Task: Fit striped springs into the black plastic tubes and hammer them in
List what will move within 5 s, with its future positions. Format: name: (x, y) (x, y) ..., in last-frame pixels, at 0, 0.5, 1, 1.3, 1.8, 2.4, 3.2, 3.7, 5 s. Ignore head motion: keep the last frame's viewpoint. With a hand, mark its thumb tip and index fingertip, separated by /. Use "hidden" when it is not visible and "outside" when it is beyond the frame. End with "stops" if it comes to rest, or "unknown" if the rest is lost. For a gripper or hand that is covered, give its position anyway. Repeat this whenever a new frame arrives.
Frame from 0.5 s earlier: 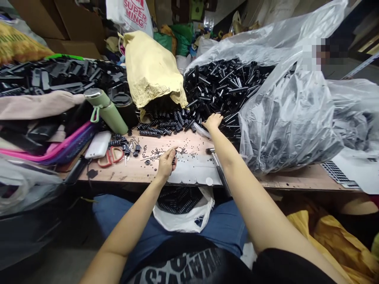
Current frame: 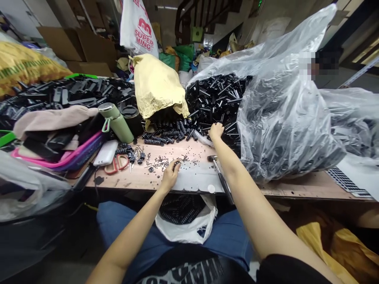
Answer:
small hammer with black handle: (220, 177) (220, 177) (220, 177) (220, 177) (220, 177) (220, 177) (213, 181) (201, 184) (212, 174)
black plastic tube: hidden (195, 174) (190, 171) (196, 174) (191, 178) (194, 177) (193, 175) (187, 178) hidden
striped spring: (176, 164) (183, 164) (183, 166) (185, 174) (188, 181) hidden hidden hidden hidden
left hand: (179, 164)/(180, 161) (194, 166)/(188, 168) (194, 168)/(188, 170) (189, 162)/(191, 163) (194, 164)/(194, 168) (196, 179)/(195, 168) (198, 183)/(198, 172) (195, 184)/(196, 173) (162, 147)/(162, 146)
right hand: (211, 128)/(214, 125) (195, 162)/(186, 159) (192, 182)/(190, 156) (193, 189)/(197, 157) (187, 194)/(191, 162) (189, 188)/(194, 167) (217, 192)/(215, 196) (206, 193)/(206, 197) (217, 182)/(220, 184)

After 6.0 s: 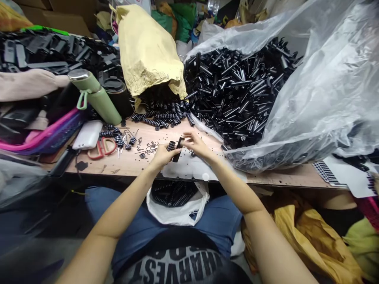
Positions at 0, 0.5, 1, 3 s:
black plastic tube: (178, 150) (192, 167) (188, 207) hidden
striped spring: (171, 147) (180, 156) hidden hidden
right hand: (180, 148)/(180, 140) (181, 181)/(194, 150) (178, 228)/(192, 187) (173, 186)/(178, 175)

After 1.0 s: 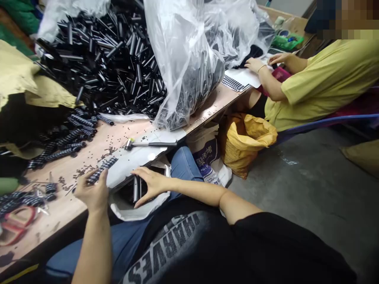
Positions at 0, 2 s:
right hand: (137, 209)/(128, 173) (111, 187)/(113, 175)

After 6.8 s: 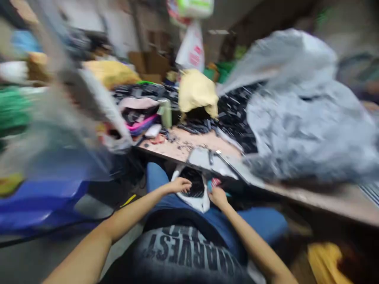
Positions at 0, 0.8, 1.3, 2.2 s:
blue plastic bag with red print: (214, 185) (214, 194) (208, 196) (201, 201)
left hand: (193, 190)/(192, 189) (210, 196)/(207, 193) (193, 199)/(191, 196) (184, 198)/(181, 196)
right hand: (203, 188)/(204, 183) (218, 212)/(221, 201) (229, 204)/(233, 200) (215, 202)/(210, 192)

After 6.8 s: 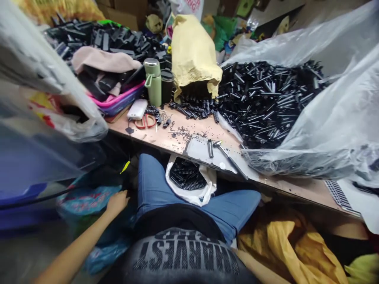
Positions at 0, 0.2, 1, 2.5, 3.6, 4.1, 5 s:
small hammer with black handle: (230, 159) (230, 159) (230, 159) (230, 159) (230, 159) (237, 157) (226, 156)
black plastic tube: (210, 148) (210, 148) (200, 144) (214, 148) (210, 152) stops
blue plastic bag with red print: (89, 207) (103, 197) stops
left hand: (127, 197)/(128, 195) (153, 181)/(155, 182) (206, 141)/(201, 146) (220, 130)/(219, 137) (211, 152)/(215, 150) (208, 154)/(214, 152) (213, 157)/(217, 153)

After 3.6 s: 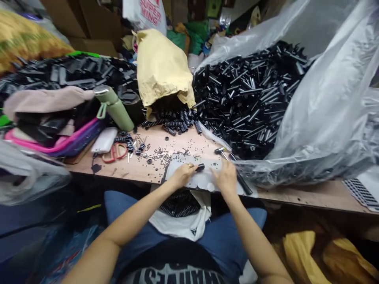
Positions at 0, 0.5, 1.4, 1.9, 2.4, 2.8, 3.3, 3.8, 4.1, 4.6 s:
small hammer with black handle: (233, 170) (226, 172) (214, 171) (226, 174) stops
black plastic tube: hidden hidden hidden hidden hidden (197, 154) (196, 174) (191, 175) (192, 175) (193, 170)
striped spring: hidden hidden hidden hidden (177, 129) (186, 158) (187, 168) (187, 176) (188, 176) hidden
left hand: (194, 172)/(199, 167) (191, 175)/(198, 171) (197, 178)/(202, 171) (167, 129)/(166, 126) (177, 132)/(179, 129) (199, 160)/(193, 161) (190, 157)/(193, 156) (193, 159)/(194, 163) (193, 160)/(194, 160) (196, 170)/(197, 162)
right hand: (213, 170)/(220, 162) (226, 188)/(228, 191) (216, 186)/(218, 189) (223, 151)/(224, 149) (208, 122)/(205, 124) (194, 164)/(194, 143) (189, 187)/(200, 154) (183, 192)/(192, 157) (183, 190)/(192, 158) (186, 182)/(194, 160)

